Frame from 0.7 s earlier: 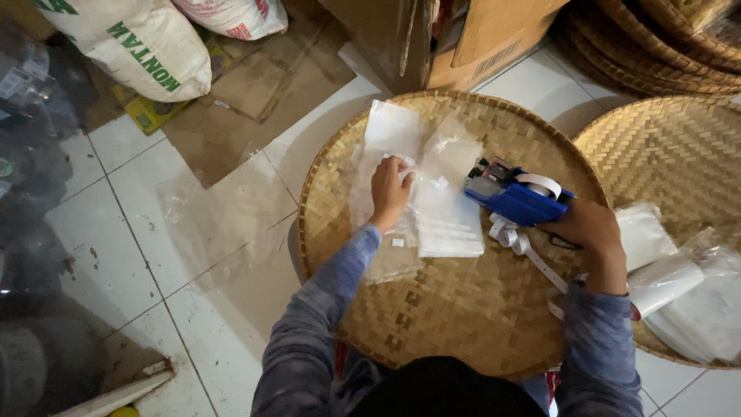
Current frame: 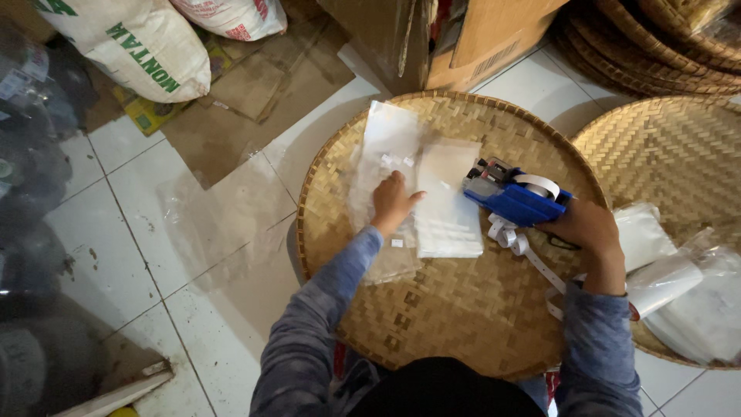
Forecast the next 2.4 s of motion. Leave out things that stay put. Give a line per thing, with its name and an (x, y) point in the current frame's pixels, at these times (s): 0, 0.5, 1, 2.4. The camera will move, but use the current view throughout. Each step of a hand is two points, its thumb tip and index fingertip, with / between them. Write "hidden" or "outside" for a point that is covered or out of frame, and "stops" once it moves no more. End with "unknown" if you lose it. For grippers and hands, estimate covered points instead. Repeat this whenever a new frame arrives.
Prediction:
left hand: (424, 193)/(405, 186) (426, 189)/(413, 194) stops
right hand: (536, 228)/(562, 216) (538, 225)/(559, 212) (540, 226)/(557, 206) (532, 219)/(549, 199)

